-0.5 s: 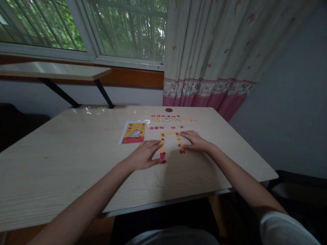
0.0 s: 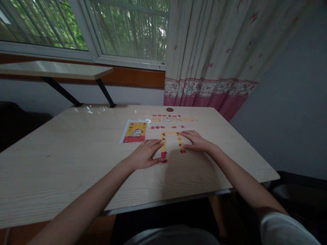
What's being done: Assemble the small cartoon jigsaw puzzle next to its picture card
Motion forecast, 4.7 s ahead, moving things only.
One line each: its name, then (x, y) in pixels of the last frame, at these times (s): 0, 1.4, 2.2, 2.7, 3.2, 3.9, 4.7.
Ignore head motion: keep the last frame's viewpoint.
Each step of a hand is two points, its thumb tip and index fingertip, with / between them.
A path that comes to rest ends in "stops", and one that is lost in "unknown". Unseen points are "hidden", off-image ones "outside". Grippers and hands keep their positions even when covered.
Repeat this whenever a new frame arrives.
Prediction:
red jigsaw piece: (158, 127) (157, 127) (179, 145) (176, 140) (181, 141) (183, 153) (183, 154)
left hand: (163, 160)/(164, 145) (162, 157)/(165, 145) (173, 148)/(174, 151) (176, 142)/(175, 144) (167, 141)/(167, 143) (170, 157)/(177, 157) (174, 158)/(183, 158)
right hand: (182, 147)/(180, 134) (159, 127)/(159, 126) (181, 146)/(178, 144) (179, 145)/(178, 140) (182, 144)/(181, 141) (186, 157)/(186, 153) (187, 156)/(183, 155)

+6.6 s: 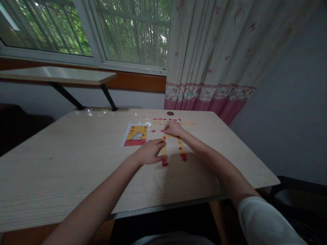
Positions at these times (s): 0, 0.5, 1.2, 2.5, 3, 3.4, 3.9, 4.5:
red jigsaw piece: (162, 131) (162, 131) (182, 147) (184, 155) (184, 157) stops
left hand: (167, 157)/(167, 145) (167, 157)/(168, 145) (174, 150)/(176, 145) (172, 157)/(175, 154) (177, 167)/(181, 166) (178, 167)/(180, 167) (179, 168)/(180, 167) (167, 153)/(170, 147)
right hand: (165, 132)/(164, 131) (165, 133)/(164, 131) (183, 147)/(184, 146) (185, 158)/(186, 154) (186, 165)/(187, 160) (188, 164)/(186, 162) (188, 165)/(186, 164) (185, 154)/(183, 153)

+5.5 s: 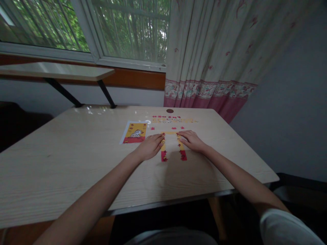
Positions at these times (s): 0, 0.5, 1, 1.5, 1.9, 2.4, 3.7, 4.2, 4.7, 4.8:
red jigsaw piece: (182, 128) (182, 128) (183, 128) (184, 130) (184, 130) (179, 139) (172, 141) (168, 160) stops
left hand: (162, 144)/(164, 138) (163, 145)/(165, 137) (164, 152)/(165, 140) (164, 161)/(165, 140) (164, 156)/(166, 141) (165, 146)/(167, 146) (164, 142)/(165, 142) (162, 158)/(166, 143) stops
right hand: (180, 140)/(177, 134) (180, 140)/(177, 134) (184, 133)/(183, 129) (185, 133)/(183, 130) (186, 133)/(183, 131) (179, 139)/(180, 137) (175, 144)/(175, 140) (171, 163)/(171, 160) stops

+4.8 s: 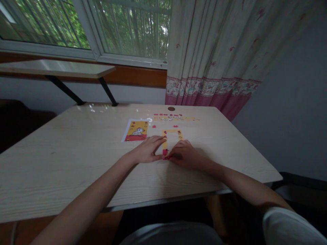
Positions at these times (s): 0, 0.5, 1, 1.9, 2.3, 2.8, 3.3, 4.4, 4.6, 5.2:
red jigsaw piece: (175, 127) (175, 127) (175, 127) (181, 128) (180, 144) (175, 157) stops
right hand: (171, 159)/(170, 158) (172, 159)/(172, 158) (173, 153)/(173, 153) (183, 129)/(182, 128) (181, 144)/(182, 144) (177, 158)/(176, 158) (177, 159)/(176, 159) (182, 145)/(178, 137) (182, 144)/(178, 137) (177, 160)/(174, 159)

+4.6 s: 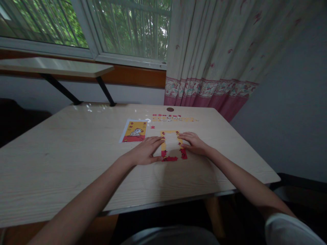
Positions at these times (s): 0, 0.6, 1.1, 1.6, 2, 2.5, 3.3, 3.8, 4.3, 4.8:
red jigsaw piece: (153, 127) (153, 127) (153, 127) (153, 127) (152, 127) (156, 131) (174, 145) (179, 158) stops
left hand: (162, 159)/(165, 142) (164, 159)/(165, 142) (164, 159)/(165, 141) (159, 145)/(159, 136) (150, 127)/(151, 126) (154, 131)/(155, 131) (174, 146)/(173, 139) (164, 151)/(163, 136) (166, 153)/(166, 139) (172, 162)/(175, 162)
right hand: (181, 145)/(177, 138) (176, 161)/(173, 160) (175, 163)/(172, 161) (185, 143)/(185, 143) (186, 142)/(184, 141) (185, 141)/(184, 141) (177, 148)/(177, 144) (181, 161)/(181, 157) (182, 161)/(182, 157) (185, 159)/(182, 157)

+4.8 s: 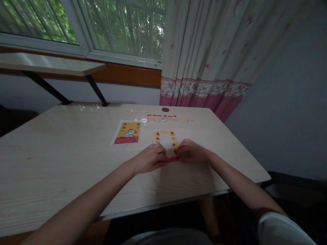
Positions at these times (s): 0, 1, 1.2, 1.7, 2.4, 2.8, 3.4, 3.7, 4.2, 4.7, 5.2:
left hand: (167, 164)/(170, 163) (167, 168)/(176, 163) (168, 168)/(176, 164) (169, 168)/(176, 166) (160, 154)/(161, 137) (160, 157)/(159, 135) (160, 157)/(159, 136) (160, 157)/(159, 136) (165, 149)/(163, 133) (164, 149)/(162, 133) (158, 158)/(158, 137)
right hand: (180, 160)/(176, 158) (180, 159)/(176, 157) (180, 160)/(176, 157) (179, 160)/(176, 158) (177, 154)/(174, 136) (176, 157)/(173, 136) (174, 152)/(172, 134) (174, 153)/(172, 135) (171, 142)/(170, 132) (172, 142)/(171, 132) unknown

